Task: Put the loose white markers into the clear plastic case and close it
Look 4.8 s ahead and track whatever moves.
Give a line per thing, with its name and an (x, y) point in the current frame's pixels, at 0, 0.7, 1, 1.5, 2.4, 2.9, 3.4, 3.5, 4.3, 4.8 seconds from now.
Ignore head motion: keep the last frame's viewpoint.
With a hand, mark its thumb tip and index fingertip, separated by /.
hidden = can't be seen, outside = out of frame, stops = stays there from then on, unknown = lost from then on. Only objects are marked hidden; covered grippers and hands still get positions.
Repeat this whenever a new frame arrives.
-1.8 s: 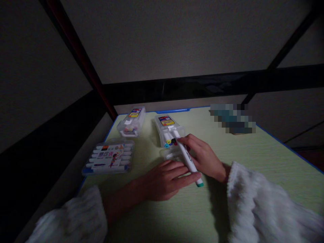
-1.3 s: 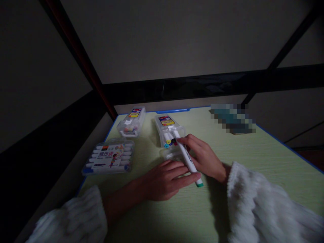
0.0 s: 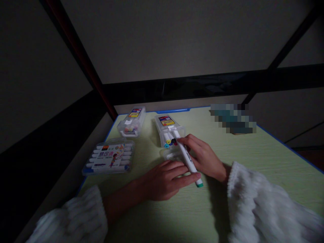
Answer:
white marker with green cap: (189, 161) (189, 161) (187, 158) (186, 156) (186, 157) (183, 154) (181, 150) stops
left hand: (182, 178)/(199, 177) (180, 177)/(198, 176) (180, 175)/(197, 171) (180, 174)/(195, 167) (182, 175)/(197, 169) (179, 171)/(193, 163) (177, 169)/(191, 158) stops

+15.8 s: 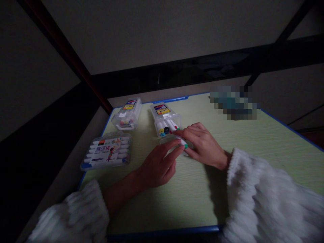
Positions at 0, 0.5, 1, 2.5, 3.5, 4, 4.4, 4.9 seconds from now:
white marker with green cap: (176, 133) (175, 132) (174, 129) (168, 122) hidden hidden hidden hidden
left hand: (173, 161)/(185, 148) (173, 158)/(184, 145) (174, 159)/(183, 142) (175, 158)/(175, 132) (164, 145)/(155, 128) (164, 144)/(159, 127) (162, 142)/(158, 131) (163, 143)/(161, 133)
right hand: (179, 144)/(172, 137) (180, 143)/(171, 134) (182, 141)/(174, 134) (182, 139)/(172, 125) (179, 139)/(179, 123) (177, 140)/(176, 125) (178, 137)/(180, 130) (179, 139)/(179, 129)

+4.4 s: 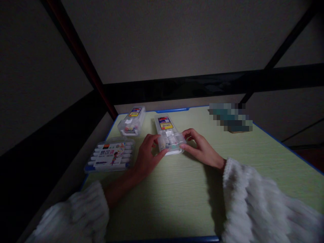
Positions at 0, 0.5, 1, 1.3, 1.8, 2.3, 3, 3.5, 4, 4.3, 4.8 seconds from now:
left hand: (164, 148)/(162, 138) (165, 150)/(164, 140) (168, 151)/(167, 139) (168, 151)/(167, 137) (169, 151)/(168, 134) (169, 151)/(167, 133) (167, 150)/(165, 138) (167, 149)/(172, 139) (166, 149)/(172, 141) (166, 152)/(163, 136) (165, 156)/(163, 143)
right hand: (180, 145)/(181, 138) (180, 146)/(181, 138) (178, 147)/(174, 136) (176, 146)/(173, 135) (175, 147)/(171, 135) (176, 148)/(174, 135) (176, 147)/(175, 139) (179, 148)/(172, 141) (178, 147)/(172, 141) (176, 149)/(177, 136) (177, 152)/(181, 143)

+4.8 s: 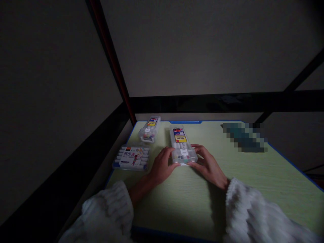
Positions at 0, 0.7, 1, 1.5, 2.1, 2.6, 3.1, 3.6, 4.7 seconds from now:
clear plastic marker case: (181, 144) (138, 120) (132, 120) (131, 124) (134, 130) (134, 128) (135, 129) (137, 129) (134, 127)
left hand: (177, 164)/(176, 152) (133, 135)/(131, 122) (127, 133)/(125, 121) (124, 139)/(123, 129) (127, 141)/(126, 132) (129, 141)/(128, 131) (130, 141)/(126, 131) (130, 141)/(126, 130) (123, 144)/(125, 140)
right hand: (189, 162)/(193, 155) (140, 136)/(148, 127) (133, 133)/(140, 127) (134, 136)/(136, 131) (135, 139)/(139, 133) (137, 138)/(140, 131) (139, 137)/(141, 127) (151, 131)/(152, 127) (190, 160)/(188, 165)

